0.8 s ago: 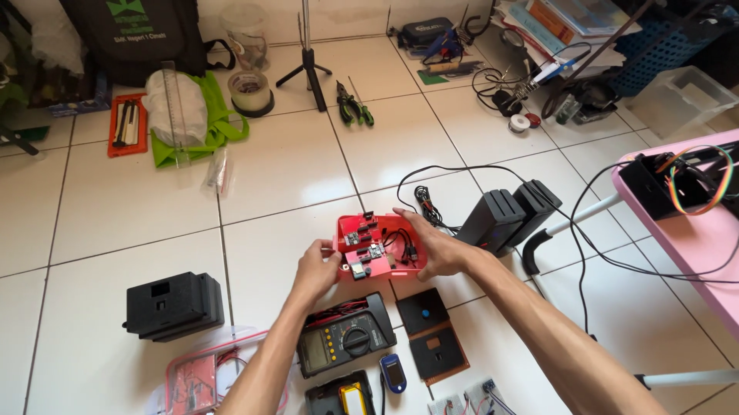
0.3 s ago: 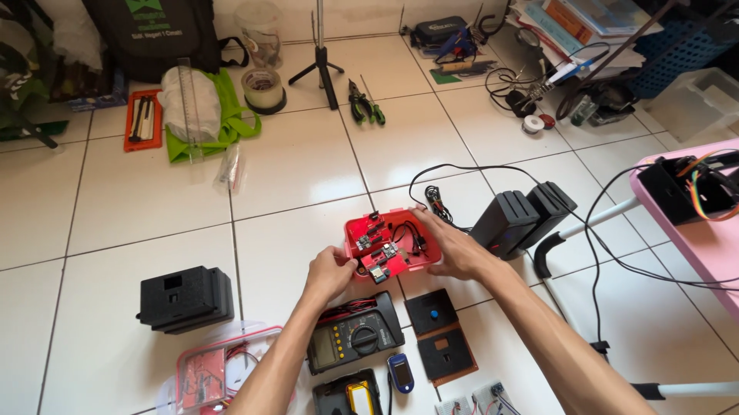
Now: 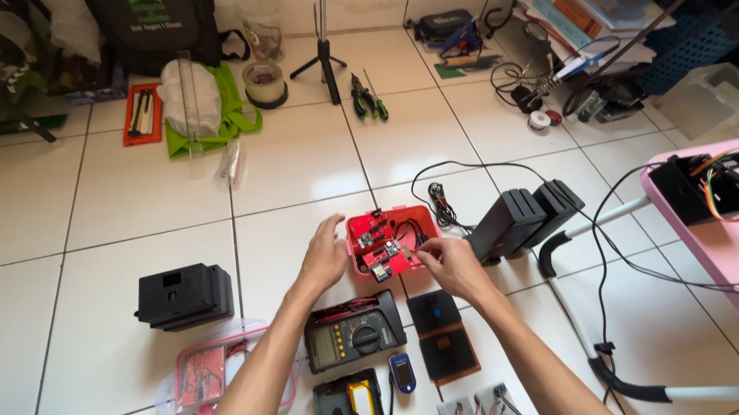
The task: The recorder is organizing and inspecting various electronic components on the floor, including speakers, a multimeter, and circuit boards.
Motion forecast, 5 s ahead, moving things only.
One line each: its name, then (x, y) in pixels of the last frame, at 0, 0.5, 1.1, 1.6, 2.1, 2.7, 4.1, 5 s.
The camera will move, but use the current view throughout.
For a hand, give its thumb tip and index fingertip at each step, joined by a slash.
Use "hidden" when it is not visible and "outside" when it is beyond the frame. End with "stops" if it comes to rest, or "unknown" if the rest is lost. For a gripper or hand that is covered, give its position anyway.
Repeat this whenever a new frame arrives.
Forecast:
large beige tape roll: (264, 84) (264, 84) (264, 84) (264, 84) (264, 84) (264, 84) (279, 171) (309, 254)
small black tape roll: hidden hidden hidden hidden hidden (239, 77) (274, 165) (308, 248)
left hand: (341, 239)/(338, 218) (346, 237)/(336, 219) (356, 259)/(346, 225) (352, 265)/(340, 234) (275, 227)/(287, 218) (284, 209)/(269, 187) (268, 199)/(243, 181) (298, 245)/(295, 246)
right hand: (419, 254)/(420, 251) (415, 262)/(415, 253) (438, 250)/(438, 244) (431, 245)/(429, 240) (382, 195)/(365, 197) (289, 148)/(304, 135) (301, 201)/(301, 179) (326, 255)/(315, 244)

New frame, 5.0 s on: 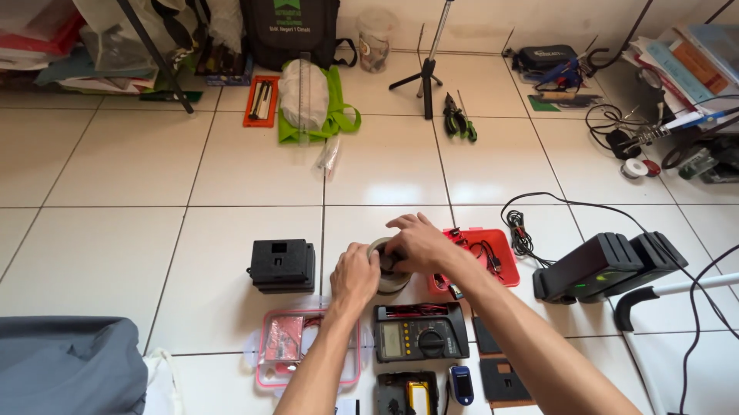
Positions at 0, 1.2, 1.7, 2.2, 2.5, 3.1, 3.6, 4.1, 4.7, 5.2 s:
large beige tape roll: (388, 265) (394, 271) (422, 271) stops
small black tape roll: (389, 259) (409, 250) (480, 265) (531, 298) (532, 294) (540, 292) (549, 310) hidden hidden hidden
small clear plastic packet: (328, 156) (328, 156) (328, 156) (328, 156) (328, 156) (328, 156) (328, 156) (328, 156) (328, 156) (313, 170)
left hand: (375, 252)/(370, 251) (379, 253)/(373, 255) (396, 249)/(376, 231) (447, 247)/(441, 236) (449, 249)/(444, 240) (448, 244)/(445, 239) (453, 242)/(452, 239) (401, 226)/(408, 221) (335, 247)/(329, 222) (335, 287)/(325, 237)
right hand: (399, 269)/(391, 255) (413, 262)/(413, 253) (477, 277)/(476, 264) (518, 304)/(524, 297) (515, 298)/(522, 294) (521, 299)/(531, 294) (527, 318)/(538, 308) (516, 277)/(512, 269) (338, 192)/(345, 196) (316, 177)/(322, 183)

